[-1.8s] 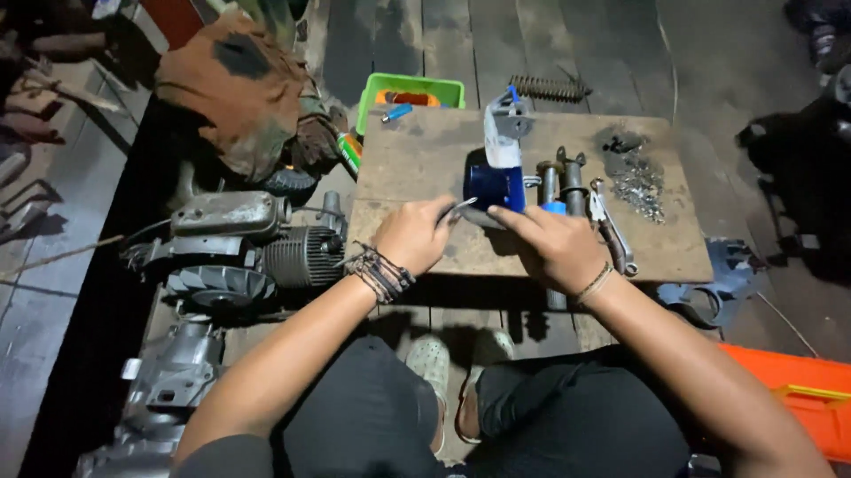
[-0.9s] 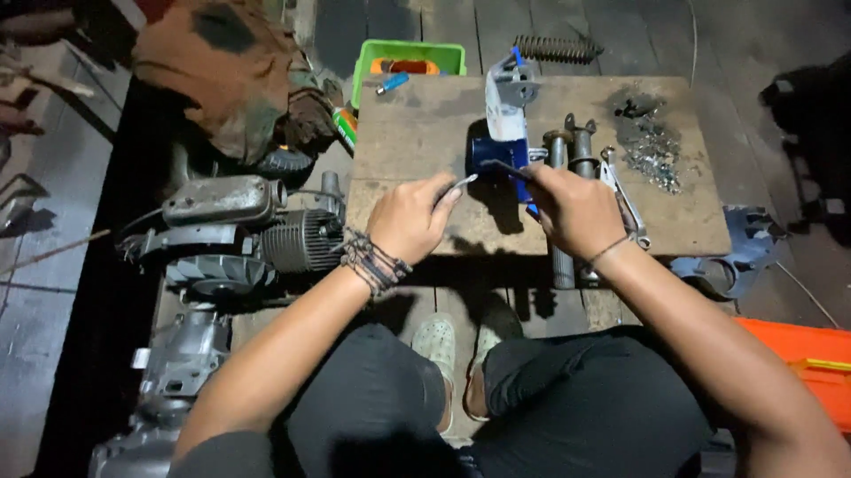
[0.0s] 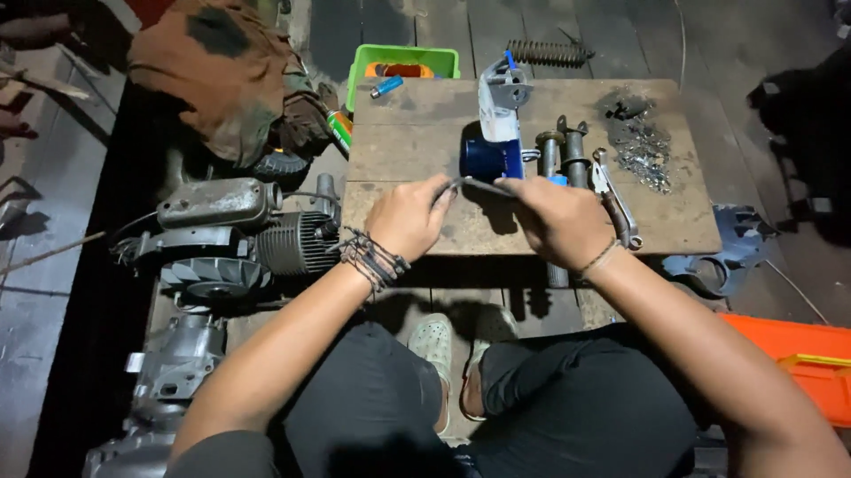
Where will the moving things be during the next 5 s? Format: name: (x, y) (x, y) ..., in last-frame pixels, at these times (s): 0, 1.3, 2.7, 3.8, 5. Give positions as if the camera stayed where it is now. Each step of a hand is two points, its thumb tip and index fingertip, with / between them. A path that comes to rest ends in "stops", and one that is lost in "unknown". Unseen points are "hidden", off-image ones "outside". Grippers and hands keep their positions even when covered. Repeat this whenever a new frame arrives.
dark-handled wire brush: (500, 193) (530, 166) (503, 184) (519, 172) (530, 164)
right hand: (520, 200)/(502, 184) (543, 184)/(534, 160) (531, 189)/(507, 169) (539, 185)/(525, 163) (541, 183)/(532, 161)

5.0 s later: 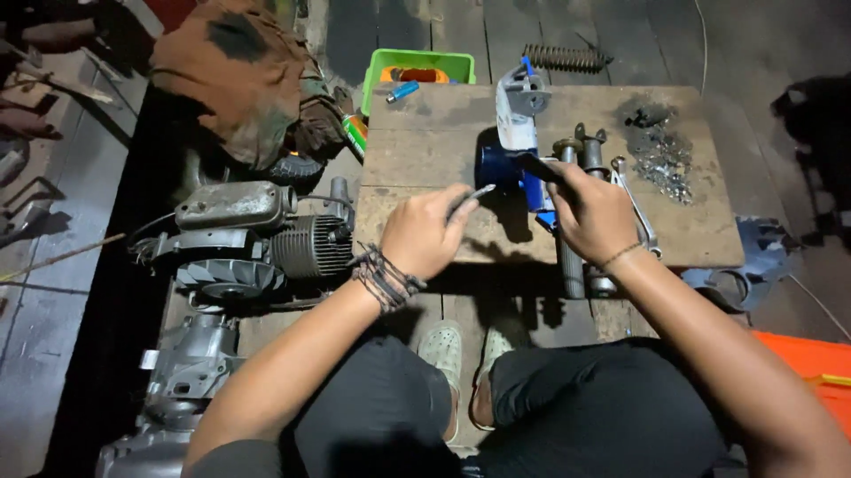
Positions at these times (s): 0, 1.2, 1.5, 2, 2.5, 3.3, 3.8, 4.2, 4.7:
dark-handled wire brush: (545, 171) (536, 171) (516, 180) (525, 185) (532, 176) (514, 183) (520, 189) (526, 182) (525, 180)
left hand: (469, 206)/(469, 192) (470, 210)/(478, 203) (467, 206)/(471, 202) (478, 212)/(482, 196) (470, 210)/(474, 200) (459, 206)/(459, 196) (456, 205)/(455, 195) (459, 210)/(458, 204) (449, 203)/(448, 193)
right hand: (557, 190)/(547, 168) (553, 193)/(542, 165) (540, 203)/(524, 172) (546, 212)/(530, 177) (556, 195)/(542, 170) (541, 204)/(521, 174) (548, 206)/(533, 183) (550, 192)/(535, 174) (546, 195)/(528, 171)

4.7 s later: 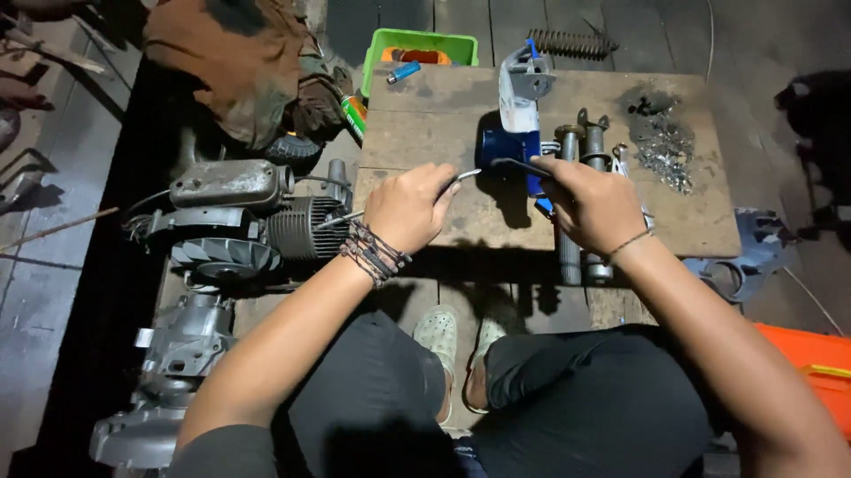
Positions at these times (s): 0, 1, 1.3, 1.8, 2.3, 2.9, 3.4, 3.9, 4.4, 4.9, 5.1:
thin metal rod: (453, 181) (454, 184) (461, 185) (455, 179) (459, 184) (454, 181) (455, 184) (464, 188) stops
dark-handled wire brush: (529, 167) (513, 184) (540, 160) (531, 163) (515, 179) (541, 161) (513, 183) (537, 165) (536, 172) (522, 180) (532, 171)
left hand: (452, 190)/(450, 179) (456, 191)/(453, 184) (464, 194)/(464, 181) (456, 186)/(458, 176) (463, 190)/(463, 179) (456, 189)/(449, 179) (457, 193)/(455, 181) (464, 197)/(468, 183) (462, 189)/(464, 174) (467, 196)/(471, 183) (459, 195)/(462, 181)
right hand: (550, 183)/(533, 158) (530, 193)/(514, 172) (555, 181)/(546, 156) (553, 185)/(540, 162) (533, 199)/(517, 175) (553, 178)/(547, 159) (527, 199)/(513, 177) (560, 185)/(552, 165) (557, 186)/(546, 169) (539, 192)/(529, 175) (554, 188)/(544, 171)

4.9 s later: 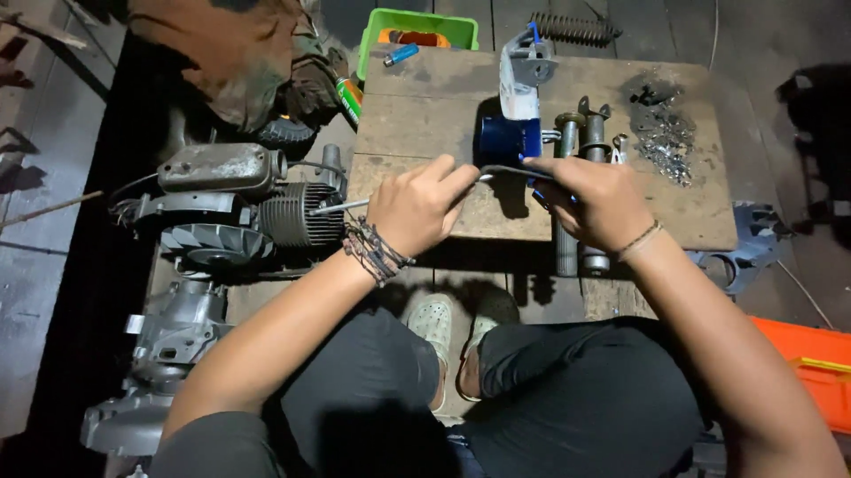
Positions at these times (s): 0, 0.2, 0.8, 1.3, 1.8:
thin metal rod: (471, 183) (467, 177) (468, 179) (462, 185) (452, 189)
left hand: (466, 188)/(471, 175) (459, 187)/(461, 173) (466, 190)/(466, 178) (461, 194)/(455, 184) (458, 193)/(455, 183)
right hand: (539, 185)/(530, 167) (554, 181)/(545, 163) (554, 187)/(537, 172) (552, 184)/(542, 167) (530, 203)/(509, 172)

